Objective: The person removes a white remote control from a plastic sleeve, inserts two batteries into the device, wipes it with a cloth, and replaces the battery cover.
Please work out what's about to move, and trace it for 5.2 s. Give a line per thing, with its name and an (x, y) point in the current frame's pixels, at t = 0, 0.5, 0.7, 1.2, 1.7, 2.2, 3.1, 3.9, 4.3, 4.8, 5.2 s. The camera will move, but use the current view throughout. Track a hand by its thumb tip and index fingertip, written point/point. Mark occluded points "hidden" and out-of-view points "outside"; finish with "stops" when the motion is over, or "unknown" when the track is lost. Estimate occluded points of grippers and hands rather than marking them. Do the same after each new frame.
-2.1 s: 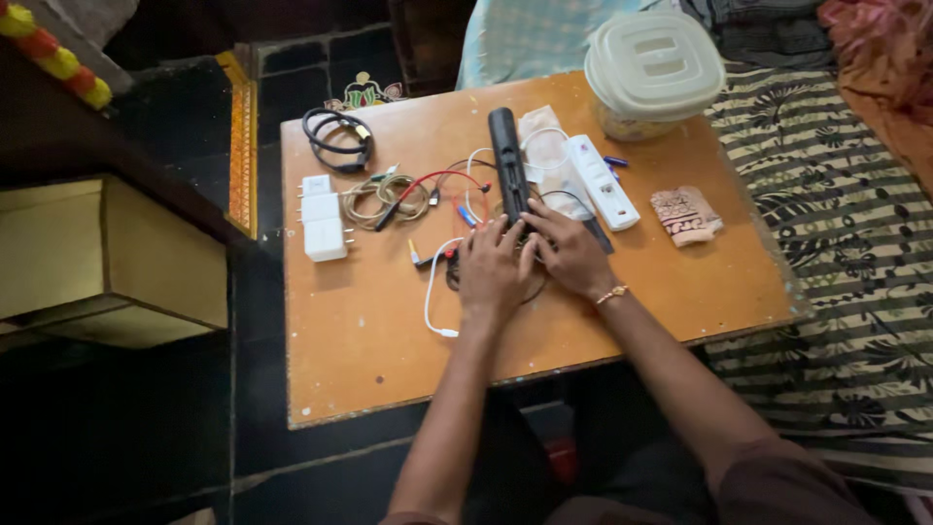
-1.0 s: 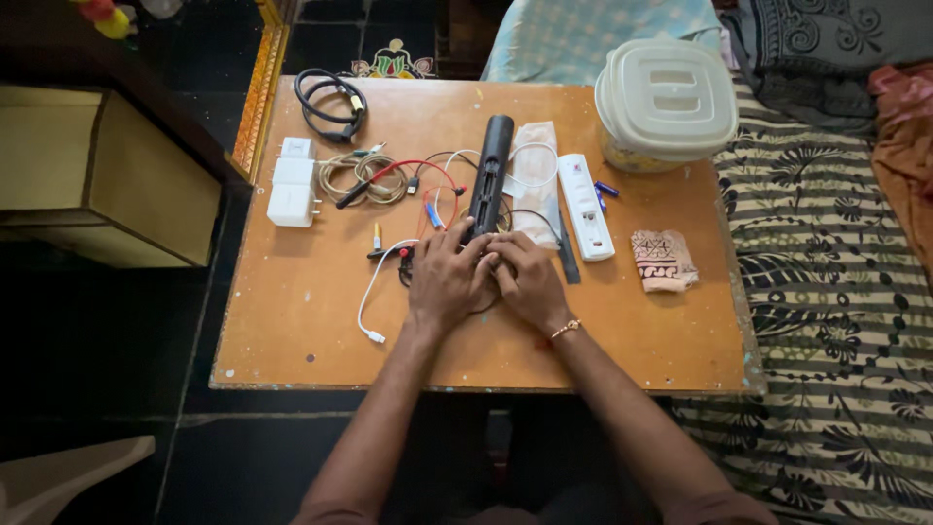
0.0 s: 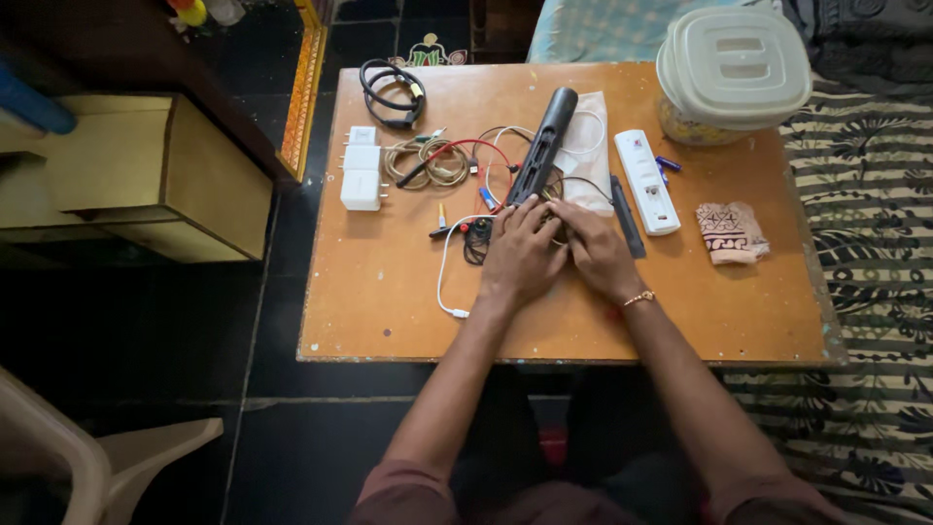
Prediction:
white remote control: (646, 182) (646, 182) (646, 182) (646, 182) (646, 182) (655, 171) (573, 204) (539, 210) (558, 214) (581, 220) (584, 227)
small pink patterned cloth: (732, 233) (732, 233) (732, 233) (732, 233) (732, 233) (732, 233) (732, 233) (732, 233) (692, 220) (620, 195) (601, 209)
left hand: (564, 247)/(558, 212) (528, 183)/(525, 165) (543, 194)/(539, 180) (580, 241)/(576, 218) (578, 240)/(572, 216) (578, 239)/(573, 221) (592, 250)/(562, 194) (568, 245)/(523, 187) (574, 253)/(542, 205) (578, 258)/(564, 206) (579, 266)/(565, 221)
right hand: (571, 230)/(555, 204) (609, 206)/(599, 202) (634, 202)/(622, 197) (613, 208)/(601, 203) (631, 204)/(631, 194) (650, 202)/(677, 178) (556, 276)/(583, 224) (642, 237)/(649, 211) (694, 233)/(690, 219) (634, 208)/(625, 196) (602, 218)/(592, 201)

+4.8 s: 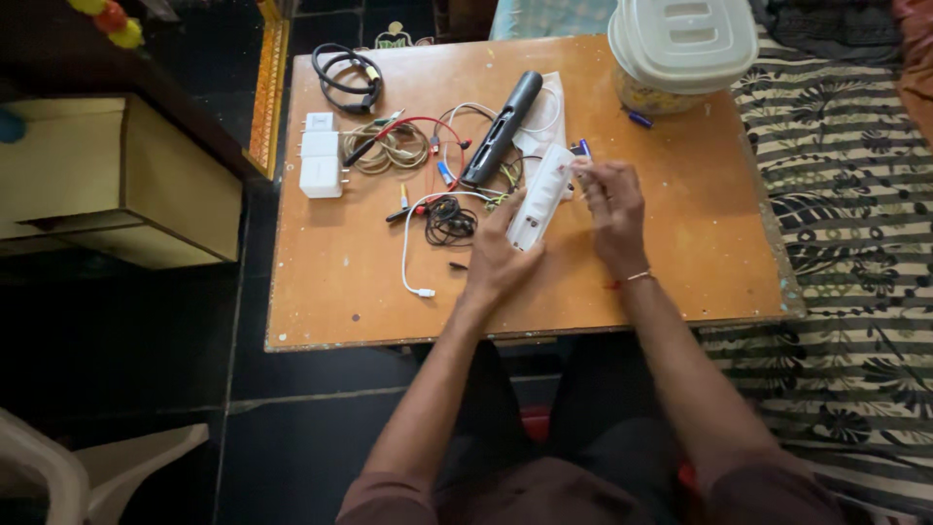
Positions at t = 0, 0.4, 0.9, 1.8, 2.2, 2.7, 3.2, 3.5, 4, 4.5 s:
small pink patterned cloth: (579, 172) (561, 187) (561, 188) (555, 200) (546, 212) (532, 221) (533, 222) (550, 201) (535, 215) (549, 187)
right hand: (592, 185)/(582, 173) (562, 196)/(551, 180) (562, 194)/(552, 175) (556, 215)/(548, 187) (549, 218)/(545, 207) (535, 235)/(530, 222) (539, 231)/(536, 219) (554, 212)/(548, 208) (538, 229)/(535, 223) (551, 205)/(545, 186)

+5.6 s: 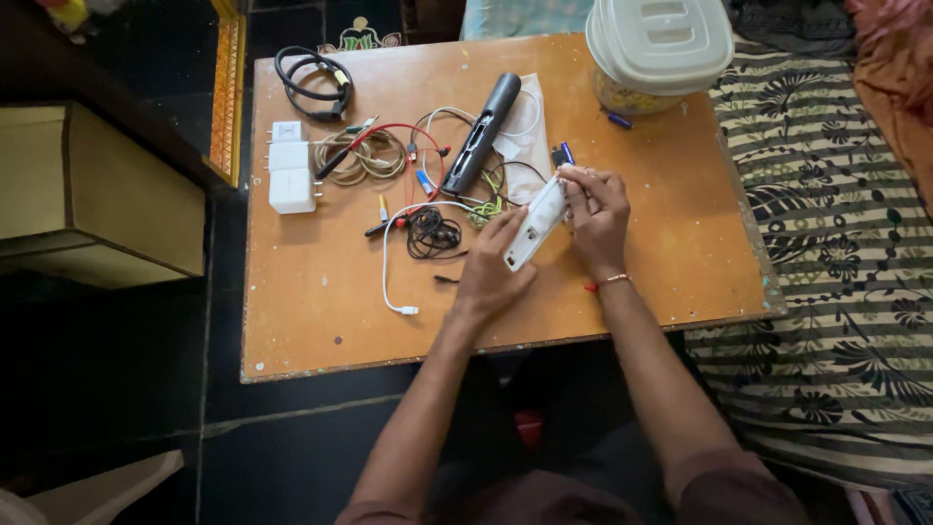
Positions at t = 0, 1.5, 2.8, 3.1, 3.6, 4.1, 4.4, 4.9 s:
white remote control: (538, 222) (533, 204) (527, 209) (524, 209) (526, 212) (530, 212) stops
small pink patterned cloth: (571, 176) (540, 194) (557, 189) (547, 190) (578, 178) (583, 190) (585, 183) (565, 176)
left hand: (529, 262)/(524, 206) (521, 250)/(509, 196) (520, 248)/(505, 203) (518, 247)/(503, 203) (520, 252)/(504, 207) (518, 254)/(506, 207) (532, 253)/(508, 198) (530, 248)/(519, 209)
right hand: (567, 184)/(563, 172) (537, 220)/(530, 199) (551, 203)/(544, 181) (542, 204)/(536, 186) (580, 168)/(568, 153) (582, 165)/(575, 173) (589, 158)/(576, 160) (564, 145)/(555, 158)

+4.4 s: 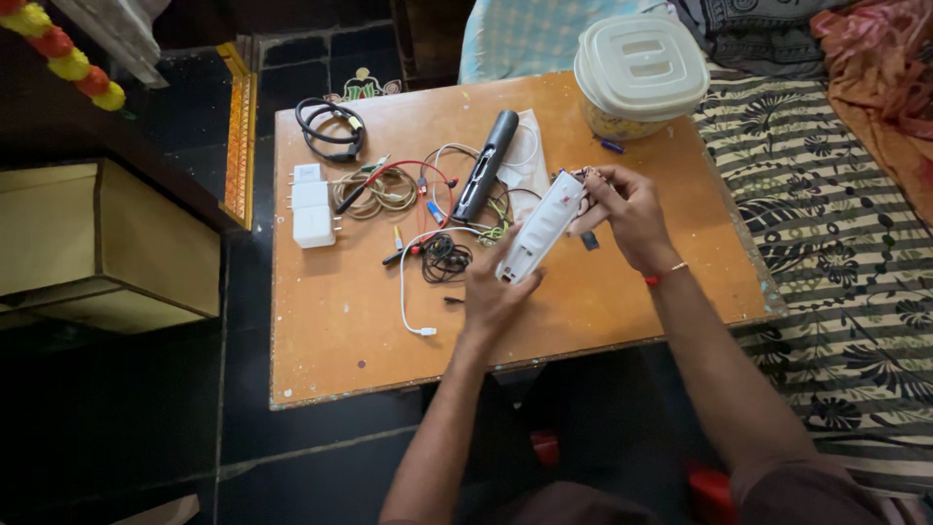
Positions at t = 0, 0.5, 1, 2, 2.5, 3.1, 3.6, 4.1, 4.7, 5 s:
white remote control: (541, 227) (542, 231) (520, 227) (533, 222) (530, 231) (526, 224) (522, 221) (533, 224) (531, 229) (532, 232)
small pink patterned cloth: (588, 203) (569, 197) (539, 187) (533, 230) (551, 178) (542, 172) (526, 209) (568, 194) (562, 185) (528, 234)
left hand: (542, 270)/(518, 220) (541, 265)/(527, 230) (533, 252)/(508, 208) (534, 253)/(517, 218) (532, 253)/(521, 226) (522, 248)/(526, 227) (518, 246)/(525, 233) (533, 256)/(516, 219) (534, 266)/(506, 226) (529, 266)/(508, 229)
right hand: (590, 179)/(578, 183) (566, 169)/(558, 181) (532, 210)/(526, 198) (533, 239)/(527, 229) (548, 193)/(542, 181) (539, 188)/(531, 170) (534, 219)/(518, 208) (573, 182)/(558, 168) (566, 184)/(559, 172) (527, 253)/(516, 242)

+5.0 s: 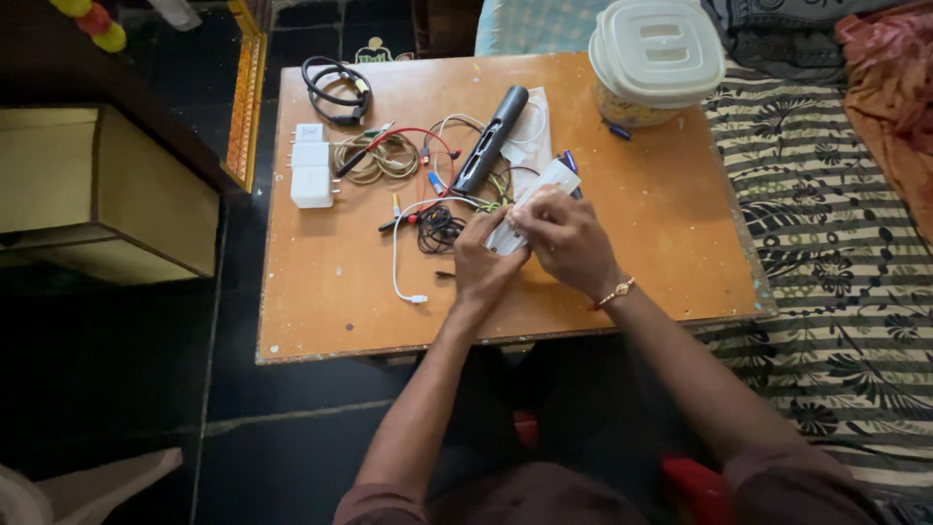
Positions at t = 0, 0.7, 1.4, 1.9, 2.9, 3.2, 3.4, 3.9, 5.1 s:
small pink patterned cloth: (528, 209) (562, 175) (569, 182) (546, 185) (568, 210) (549, 213) (539, 208) (528, 219) (560, 188)
right hand: (525, 227)/(515, 215) (555, 187)/(552, 177) (559, 187)/(562, 182) (544, 201)/(535, 187) (570, 216)/(569, 203) (547, 218)/(546, 203) (543, 210)/(541, 195) (529, 225)/(528, 212) (554, 186)/(558, 182)

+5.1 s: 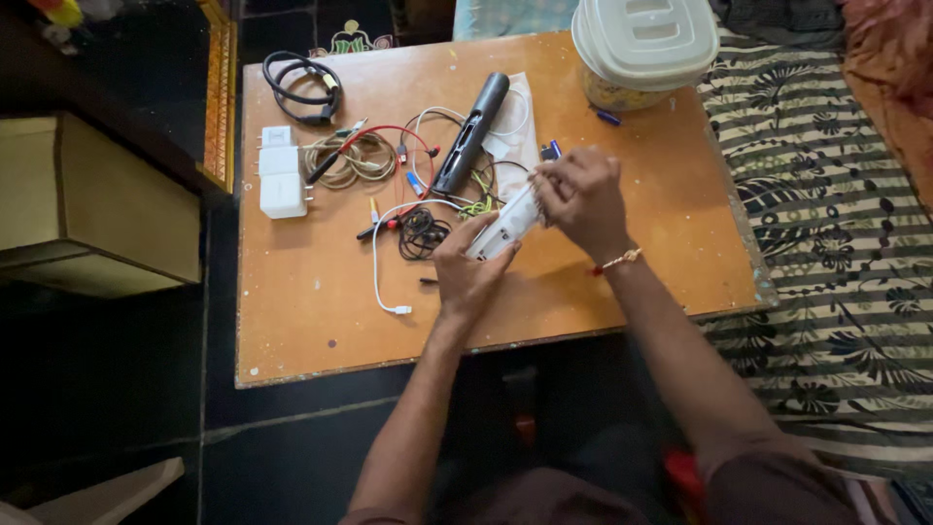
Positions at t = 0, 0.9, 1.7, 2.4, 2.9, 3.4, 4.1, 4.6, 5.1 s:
small pink patterned cloth: (542, 187) (552, 190) (507, 175) (477, 208) (499, 164) (489, 154) (488, 204) (496, 203) (486, 208)
left hand: (514, 244)/(493, 212) (524, 248)/(497, 207) (477, 227)/(509, 211) (476, 220)/(499, 222) stops
right hand: (536, 185)/(540, 180) (570, 157)/(552, 156) (523, 166)/(524, 144) (486, 222)/(484, 210) (505, 172)/(504, 162) (497, 164)/(498, 152) (505, 210)/(493, 196) (507, 211)/(504, 197) (500, 215)/(495, 202)

